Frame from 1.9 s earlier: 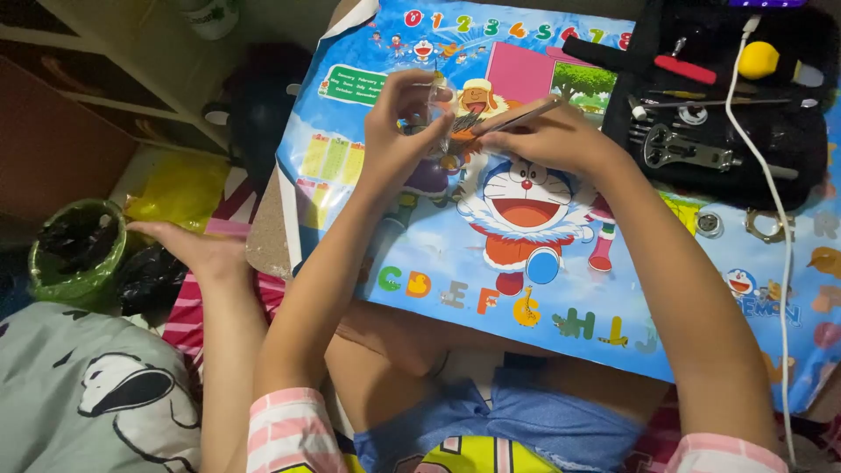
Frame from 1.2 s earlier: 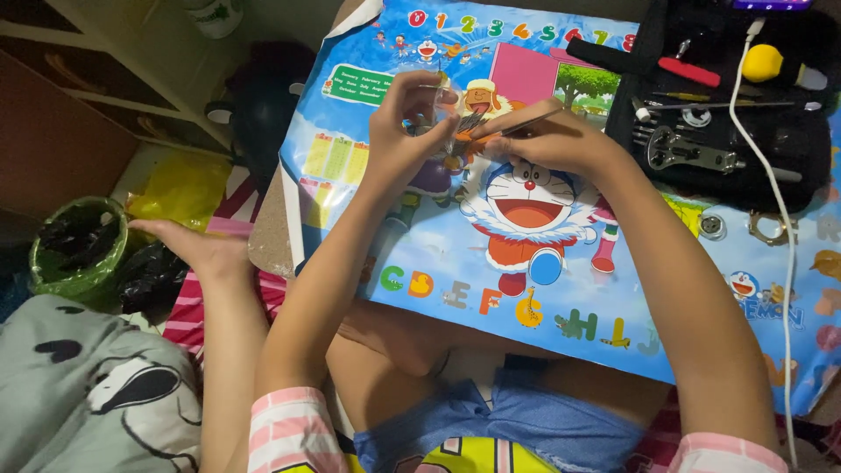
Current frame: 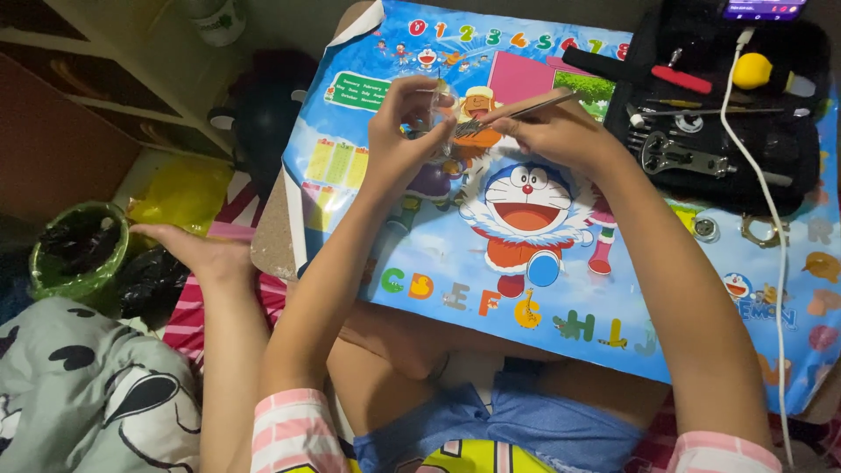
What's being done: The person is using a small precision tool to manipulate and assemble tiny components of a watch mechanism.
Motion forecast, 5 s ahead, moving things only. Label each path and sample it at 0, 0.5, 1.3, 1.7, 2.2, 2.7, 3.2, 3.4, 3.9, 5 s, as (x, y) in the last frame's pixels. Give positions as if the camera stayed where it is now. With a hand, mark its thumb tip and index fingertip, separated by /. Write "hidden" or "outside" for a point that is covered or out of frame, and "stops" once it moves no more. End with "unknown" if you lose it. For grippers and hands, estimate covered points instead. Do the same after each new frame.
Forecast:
metal tweezers: (523, 113) (558, 76) (550, 76) (526, 108) (512, 130) (503, 130) (538, 84) (525, 91) (439, 195) (555, 66)
right hand: (491, 125)/(484, 123) (517, 85)/(502, 79) (496, 92)/(489, 75) (494, 122)/(499, 123) (488, 154)/(520, 163) (478, 140)/(505, 157) (500, 88)/(499, 103) (487, 92)/(470, 82) (413, 213)/(452, 219) (510, 70)/(488, 93)

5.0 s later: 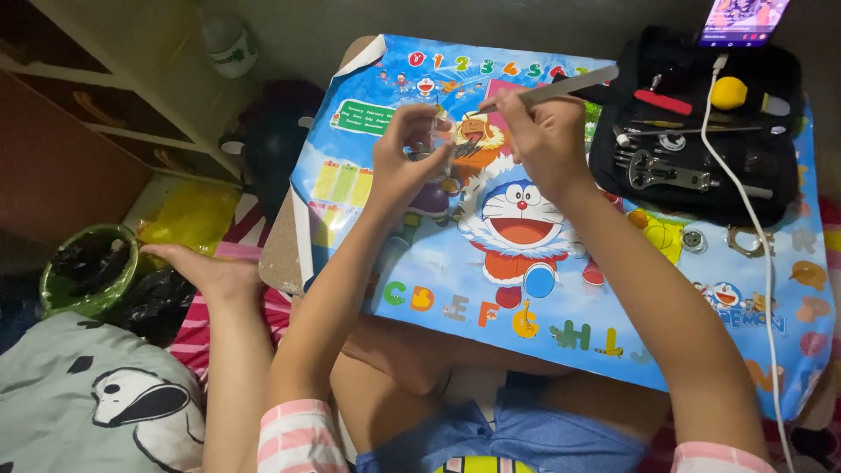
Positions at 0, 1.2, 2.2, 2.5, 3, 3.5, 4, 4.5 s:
metal tweezers: (545, 92) (493, 150) (495, 151) (522, 114) (532, 108) (520, 199) (514, 195) (521, 130)
right hand: (504, 96)/(484, 117) (478, 172)/(514, 186) (472, 169)/(505, 184) (494, 127)/(490, 130) (489, 129)/(485, 119) (508, 232)/(516, 233) (500, 227)/(514, 225) (489, 133)/(476, 128)

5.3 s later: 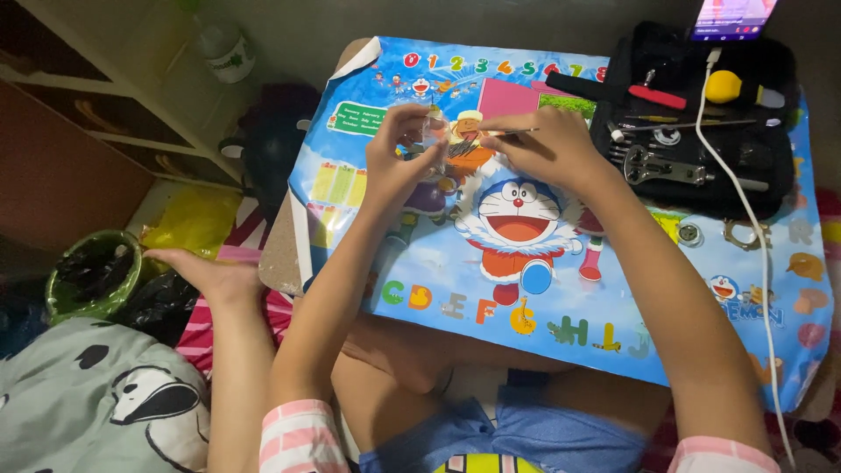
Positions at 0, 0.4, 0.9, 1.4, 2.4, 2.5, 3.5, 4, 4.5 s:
metal tweezers: (503, 133) (505, 134) (496, 125) (491, 112) (485, 92) (496, 87) (440, 245) (430, 244) (432, 242)
right hand: (486, 138)/(487, 130) (486, 143)/(487, 145) (477, 138)/(474, 141) (472, 133)/(479, 137) (457, 118)/(453, 105) (464, 119)/(463, 112) (436, 269)/(456, 261) (425, 262)/(467, 258) (429, 252)/(465, 257)

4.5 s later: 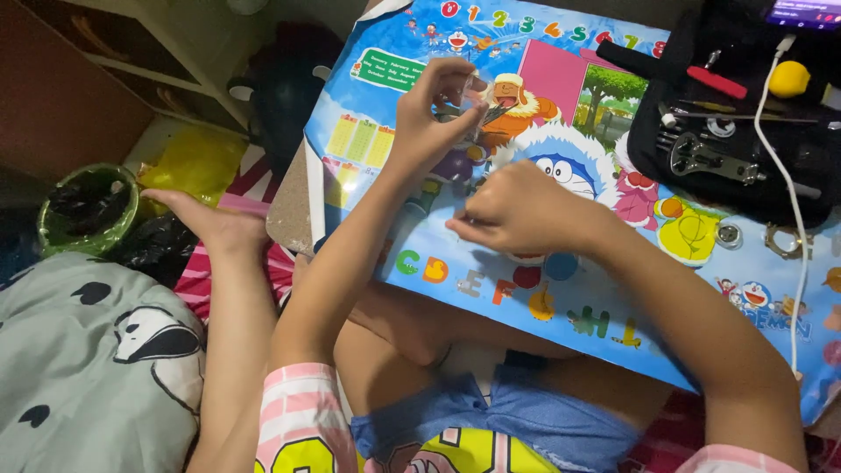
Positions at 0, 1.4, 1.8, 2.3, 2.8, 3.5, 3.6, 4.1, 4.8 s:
metal tweezers: (461, 212) (566, 31) (521, 81) (518, 83) (543, 58) (549, 33) (565, 18) (496, 67) (493, 74)
left hand: (485, 110)/(471, 72) (476, 105)/(458, 64) (475, 100)/(454, 60) (477, 101)/(455, 57) (479, 100)/(458, 58) (480, 106)/(461, 62) stops
right hand: (457, 222)/(494, 230) (522, 62)/(519, 64) (503, 118)/(510, 106) (500, 113)/(517, 113) (525, 81)/(522, 85) (497, 50)/(496, 46) (520, 38)/(509, 44) (502, 86)/(476, 72) (494, 85)/(492, 88)

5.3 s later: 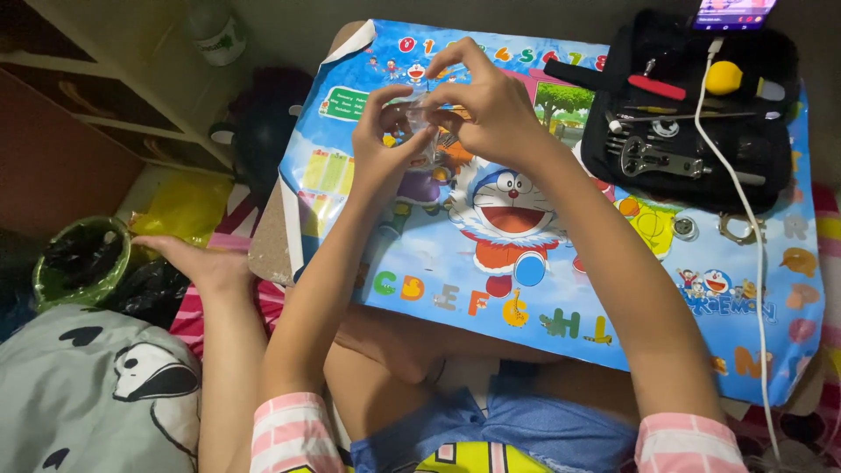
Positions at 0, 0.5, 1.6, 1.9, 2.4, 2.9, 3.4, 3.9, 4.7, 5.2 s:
metal tweezers: (444, 112) (438, 132) (441, 229) (439, 230) (438, 237) (496, 84) (501, 64) (485, 97) (473, 112) (471, 113)
right hand: (437, 115)/(432, 118) (444, 127)/(447, 142) (423, 252)/(431, 250) (421, 254)/(426, 252) (421, 255)/(428, 255) (460, 86)/(453, 99) (467, 57)/(467, 84) (461, 116)/(458, 104) (454, 127)/(451, 116) (453, 131)/(446, 120)

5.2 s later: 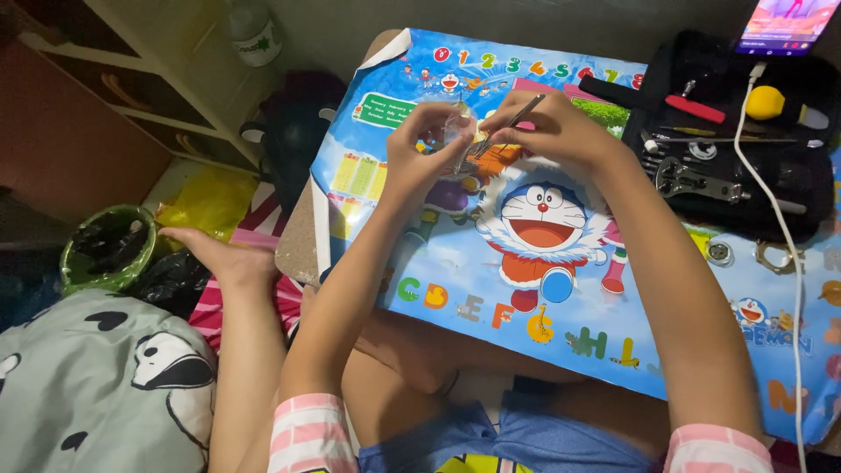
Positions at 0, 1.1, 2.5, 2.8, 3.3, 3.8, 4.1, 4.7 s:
metal tweezers: (510, 125) (527, 99) (535, 78) (535, 96) (538, 104) (570, 61) (532, 75) (547, 70)
right hand: (491, 142)/(484, 131) (501, 117)/(497, 106) (492, 103)/(485, 87) (513, 126)/(506, 116) (516, 118)/(512, 120) (532, 69)/(526, 74) (489, 97)/(486, 85) (509, 78)/(507, 72)

